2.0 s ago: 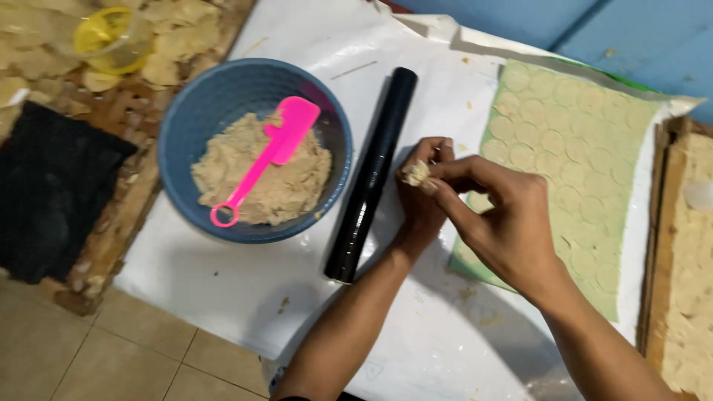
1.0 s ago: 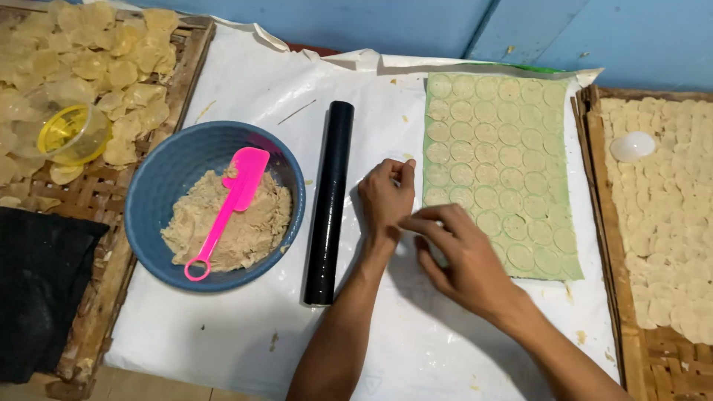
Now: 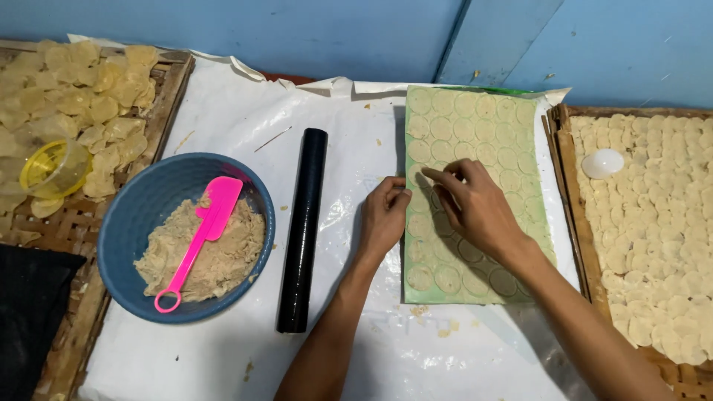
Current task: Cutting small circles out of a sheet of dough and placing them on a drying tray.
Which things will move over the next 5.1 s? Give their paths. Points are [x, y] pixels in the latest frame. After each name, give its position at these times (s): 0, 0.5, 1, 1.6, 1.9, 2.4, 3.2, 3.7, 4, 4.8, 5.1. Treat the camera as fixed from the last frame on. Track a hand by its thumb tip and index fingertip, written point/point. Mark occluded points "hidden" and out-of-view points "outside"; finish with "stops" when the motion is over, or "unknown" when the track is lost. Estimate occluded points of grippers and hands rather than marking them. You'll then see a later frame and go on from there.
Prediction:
green sheet with cut dough: [475, 196] [478, 202] [475, 208] [482, 220] [517, 213] [553, 231] [524, 317] [554, 307] [546, 339] [538, 340] [535, 343]
dough circle: [420, 175] [423, 170] [420, 176] [495, 209] [676, 347] outside [662, 348] [659, 355] stops
dough circle: hidden hidden hidden [427, 227] [445, 235] [443, 258] [435, 335] [451, 336] [461, 337] [463, 356] [471, 355]
dough circle: [419, 150] hidden hidden [419, 180] [441, 185] [443, 195] [437, 278] [468, 286] [464, 282] [455, 297] [450, 300]
dough circle: hidden hidden hidden hidden [471, 225] [470, 249] [461, 329] [477, 329] [488, 329] [491, 346] hidden
dough circle: hidden hidden hidden hidden [468, 199] [469, 218] [457, 299] [474, 300] [486, 301] [483, 315] [477, 319]
dough circle: [418, 127] hidden hidden hidden [430, 156] [430, 159] [429, 249] [458, 257] [456, 255] [444, 267] [441, 272]
left hand: [405, 195]/[410, 186] [404, 197]/[412, 192] [399, 196]/[409, 198] [412, 196]/[417, 187] [429, 203]/[443, 194] [432, 217]/[444, 194] [424, 295]/[436, 282] [460, 317]/[464, 299] [451, 299]/[464, 291] [432, 321]/[452, 310] [430, 330]/[453, 323]
right hand: [439, 188]/[432, 176] [431, 183]/[429, 171] [433, 182]/[430, 178] [507, 209]/[503, 203] [699, 359]/[697, 339] outside [674, 347]/[681, 333] [626, 400]/outside unknown

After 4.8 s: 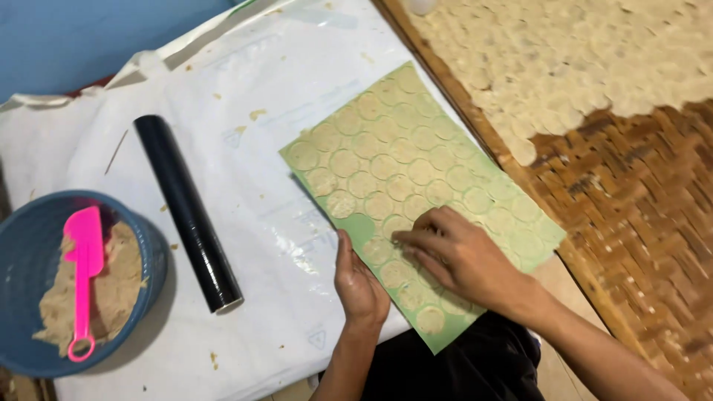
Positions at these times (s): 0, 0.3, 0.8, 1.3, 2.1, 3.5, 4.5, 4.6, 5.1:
green sheet with cut dough: [418, 200] [414, 207] [411, 208] [416, 207] [412, 228] [433, 234] [427, 224] [429, 225] [432, 232]
dough circle: [378, 251] [367, 248] [367, 244] [369, 240] [422, 266] [552, 159] [539, 156] stops
dough circle: [341, 204] [335, 209] [336, 204] [342, 204] [338, 223] [358, 226] [344, 215] [346, 216] [344, 209]
dough circle: [397, 228] hidden hidden hidden [387, 253] [409, 262] hidden hidden hidden
dough circle: [379, 205] [373, 211] [372, 207] [376, 207] [372, 230] [393, 236] hidden hidden hidden
dough circle: [321, 182] [317, 188] [317, 182] [323, 180] [321, 201] [340, 203] [338, 193] stops
left hand: [333, 237]/[353, 216] [334, 245]/[356, 227] [334, 236]/[358, 219] [336, 233]/[365, 234] [333, 254]/[350, 237] [352, 257]/[369, 238] [345, 253]/[376, 231] stops
right hand: [408, 249]/[399, 237] [382, 258]/[365, 238] [380, 255]/[373, 244] [379, 256]/[377, 248] [445, 283]/[429, 264] [559, 154]/[565, 147] [352, 226]/[351, 215] [354, 227]/[350, 215] [353, 220]/[355, 215]

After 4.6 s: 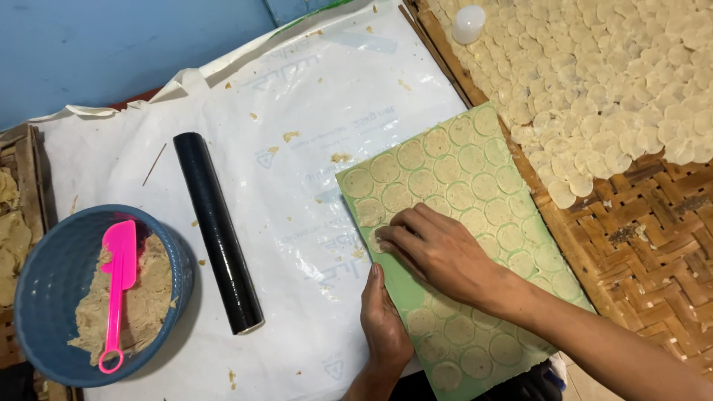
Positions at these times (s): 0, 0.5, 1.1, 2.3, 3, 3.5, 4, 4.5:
green sheet with cut dough: [461, 250] [463, 257] [455, 251] [472, 253] [485, 254] [487, 257] [492, 256] [483, 255]
dough circle: [380, 239] [374, 235] [466, 218] [611, 184] [601, 183] stops
dough circle: hidden hidden [417, 245] [432, 246] [441, 246] [447, 245] [454, 239] [515, 234]
dough circle: hidden hidden [404, 219] [421, 218] [432, 220] [434, 222] [437, 218] [439, 219]
dough circle: hidden hidden [432, 206] [451, 208] [459, 207] [460, 208] [466, 207] [471, 210]
dough circle: [370, 212] [366, 212] [366, 209] [379, 206] [393, 205] [395, 208] [397, 203] [400, 203]
dough circle: hidden hidden [391, 194] [409, 192] [420, 194] [422, 196] [426, 192] [430, 193]
left hand: [373, 272]/[404, 252] [370, 272]/[400, 251] [371, 270]/[397, 253] [386, 269]/[404, 255] [395, 265]/[420, 250] stops
right hand: [386, 251]/[383, 238] [387, 245]/[388, 238] [491, 215]/[483, 208] [635, 181]/[649, 157] [454, 250]/[441, 228] [449, 248]/[450, 239] [455, 248]/[456, 240] [535, 243]/[528, 231]

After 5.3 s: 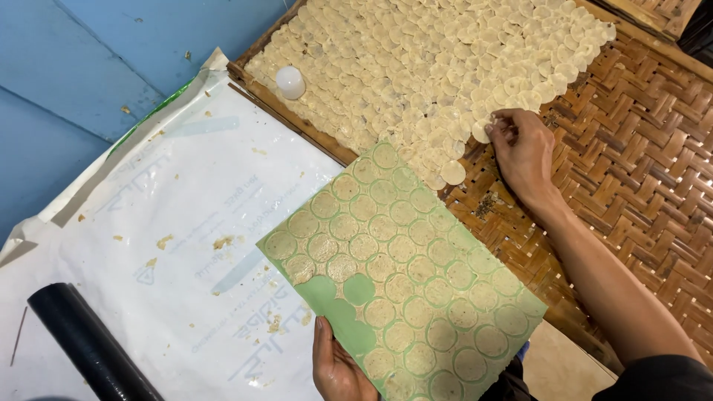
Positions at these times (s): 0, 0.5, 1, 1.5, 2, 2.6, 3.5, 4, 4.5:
green sheet with cut dough: [399, 284] [403, 283] [391, 284] [396, 286] [396, 285] [401, 284] [427, 286] [438, 288] [454, 313]
dough circle: [342, 267] [339, 268] [328, 271] [331, 271] [372, 251] [469, 142] hidden hidden hidden
dough circle: [363, 247] [360, 247] [359, 246] [359, 246] [359, 245] [362, 245] [402, 254] [421, 258] [429, 268]
dough circle: [300, 268] [297, 269] [299, 269] [300, 270] [298, 268] [298, 267] [337, 262] [354, 259] [361, 275]
dough circle: [322, 247] [320, 248] [320, 248] [322, 249] [320, 245] [322, 245] [363, 246] [381, 246] [387, 259]
right hand: [491, 130]/[495, 116] [437, 186]/[431, 172] [339, 276]/[329, 262] [336, 275]/[335, 265] [391, 250]/[384, 242] [476, 140]/[477, 131] [503, 189]/[505, 175] [431, 344]/[427, 332] [476, 290]/[471, 269]

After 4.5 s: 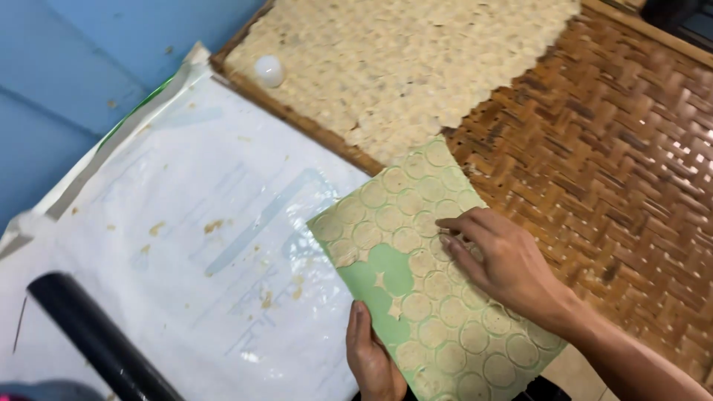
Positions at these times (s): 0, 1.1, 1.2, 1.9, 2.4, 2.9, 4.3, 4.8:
green sheet with cut dough: [432, 278] [460, 286] [458, 285] [431, 282] [429, 277] [433, 272] [460, 254] [487, 235]
dough circle: [407, 239] [425, 260] [428, 268] [446, 132] [433, 123] hidden hidden hidden
dough circle: [343, 252] [368, 288] [365, 287] [331, 276] [330, 280] [332, 276] [425, 176] [551, 101]
dough circle: [367, 235] [379, 257] [376, 257] [353, 254] [350, 251] hidden [390, 212] [419, 186]
left hand: [360, 308]/[379, 291] [389, 334]/[403, 309] [385, 334]/[400, 315] [354, 329]/[367, 306] [362, 324]/[378, 306] [367, 318]/[381, 292] [385, 285]/[405, 273] [402, 252]/[417, 240]
right hand: [445, 247]/[440, 229] [435, 267]/[430, 260] [437, 267]/[432, 260] [444, 135]/[443, 126] [435, 130]/[435, 110] [353, 284]/[348, 271] [432, 175]/[419, 172] [550, 106]/[547, 99]

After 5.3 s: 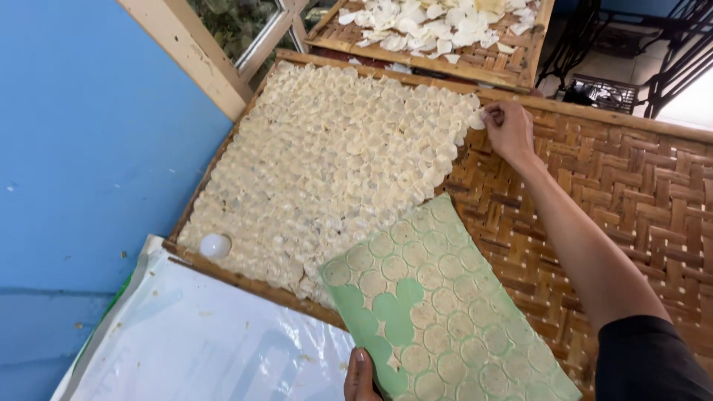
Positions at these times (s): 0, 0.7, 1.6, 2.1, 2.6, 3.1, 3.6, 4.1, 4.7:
green sheet with cut dough: [440, 312] [435, 295] stops
dough circle: [372, 283] [379, 248] [382, 236] [379, 235] [378, 231] [379, 227] [451, 161] [485, 134] [492, 118]
left hand: [362, 357]/[378, 343] [355, 310]/[371, 302] [359, 293]/[363, 277] [357, 294]/[361, 279] stops
right hand: [485, 119]/[487, 115] [494, 110]/[497, 100] [388, 244]/[386, 231] [387, 240]/[382, 233] [390, 238]/[388, 231] [390, 231]/[387, 222] [460, 164]/[461, 154] [491, 133]/[493, 130] [498, 114]/[501, 112]

